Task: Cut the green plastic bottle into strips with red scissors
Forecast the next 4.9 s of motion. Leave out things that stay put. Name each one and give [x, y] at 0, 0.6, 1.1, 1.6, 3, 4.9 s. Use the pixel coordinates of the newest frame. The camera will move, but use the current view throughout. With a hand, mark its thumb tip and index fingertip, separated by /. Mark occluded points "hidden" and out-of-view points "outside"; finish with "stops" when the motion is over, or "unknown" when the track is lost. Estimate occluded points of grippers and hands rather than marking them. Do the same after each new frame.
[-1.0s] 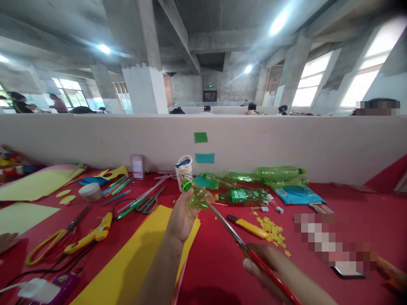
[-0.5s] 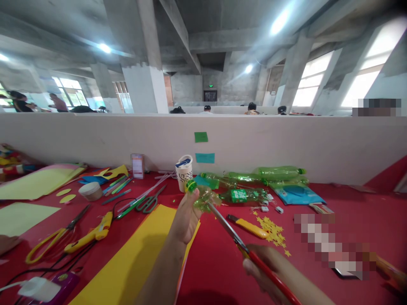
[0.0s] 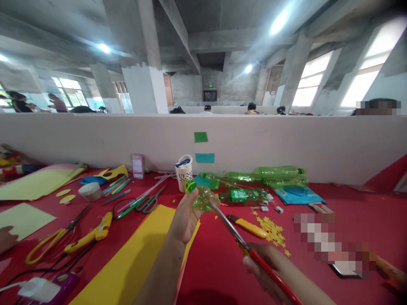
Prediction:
right hand: [239, 255]/[255, 273] [239, 257]/[253, 275] [237, 259]/[259, 269] [235, 258]/[256, 274] [232, 256]/[253, 271] [236, 247]/[247, 270]

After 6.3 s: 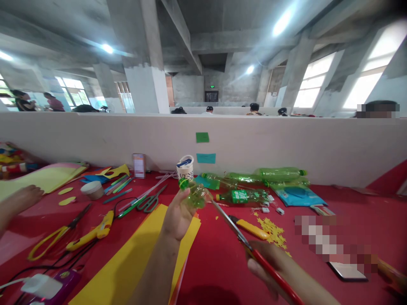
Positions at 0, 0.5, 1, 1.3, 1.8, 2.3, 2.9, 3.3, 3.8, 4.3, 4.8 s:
green plastic bottle top piece: [194, 194] [201, 198] [205, 200] [201, 196] [204, 198] [203, 198] [203, 199] [201, 197] [203, 198] stops
left hand: [189, 189]/[194, 181] [199, 189]/[203, 187] [202, 190]/[205, 189] [197, 189]/[202, 188] [201, 191]/[204, 186] [202, 191]/[204, 189] [203, 192]/[204, 185] [202, 193]/[201, 182] stops
right hand: [244, 258]/[257, 273] [250, 255]/[260, 274] [246, 257]/[260, 273] [244, 262]/[264, 271] [246, 250]/[261, 270] [241, 254]/[256, 275] [239, 257]/[259, 273] [240, 258]/[261, 274] [237, 260]/[258, 276] unknown

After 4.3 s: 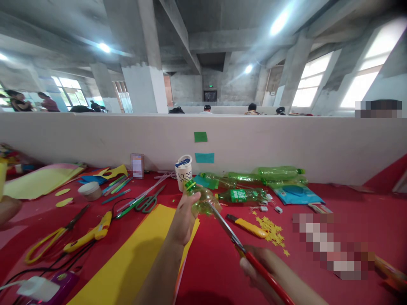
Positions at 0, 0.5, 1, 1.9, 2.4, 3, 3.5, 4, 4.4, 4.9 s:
green plastic bottle top piece: [203, 198] [202, 198] [204, 200] [206, 201] [208, 203] [208, 202] [211, 204] [210, 203] [197, 195] [203, 203]
red-handled scissors: [244, 251] [243, 251] [242, 251] [242, 249] [243, 248] [242, 248] [245, 247] [245, 247] [245, 245] [260, 229]
left hand: [198, 192]/[199, 182] [198, 192]/[198, 182] [200, 194]/[201, 183] [199, 193]/[202, 186] [199, 193]/[204, 187] [200, 194]/[203, 188] [203, 197]/[206, 189] [206, 195]/[210, 188] [189, 186]/[197, 185] [199, 192]/[209, 191]

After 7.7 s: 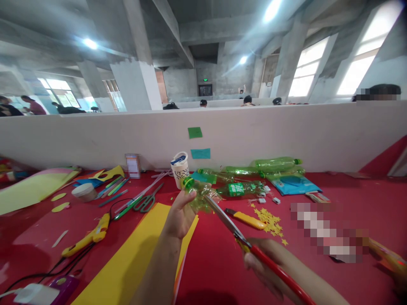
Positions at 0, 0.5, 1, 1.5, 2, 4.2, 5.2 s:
green plastic bottle top piece: [199, 194] [197, 193] [192, 191] [197, 195] [197, 195] hidden [206, 199]
red-handled scissors: [249, 246] [248, 247] [243, 248] [239, 249] [239, 248] [241, 243] hidden
left hand: [196, 191]/[199, 176] [194, 192]/[195, 175] [184, 185]/[191, 181] [190, 184]/[195, 182] [188, 184]/[194, 183] unknown
right hand: [238, 251]/[252, 267] [235, 253]/[255, 270] [234, 260]/[257, 271] [231, 253]/[246, 274] [228, 257]/[250, 272] [228, 251]/[251, 267] unknown

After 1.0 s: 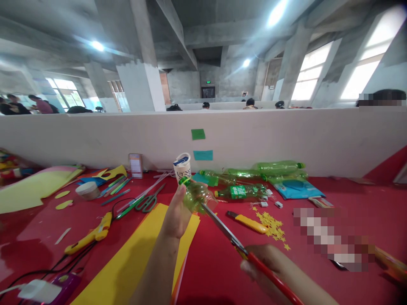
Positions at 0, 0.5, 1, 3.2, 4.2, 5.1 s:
green plastic bottle top piece: [195, 192] [200, 197] [200, 196] hidden [209, 200] [197, 192]
right hand: [237, 263]/[260, 275] [235, 256]/[249, 278] [231, 259]/[253, 276] [231, 253]/[254, 271] unknown

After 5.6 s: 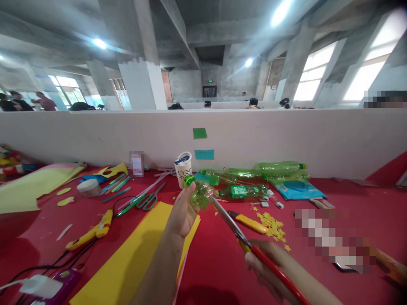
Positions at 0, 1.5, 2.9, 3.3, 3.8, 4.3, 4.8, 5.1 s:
green plastic bottle top piece: [200, 192] [204, 196] [201, 194] [203, 196] [207, 198] [210, 200] stops
left hand: [195, 183]/[200, 180] [202, 191]/[202, 178] [196, 185]/[199, 180] [199, 186]/[202, 180] [198, 189]/[200, 180] [202, 191]/[205, 183] stops

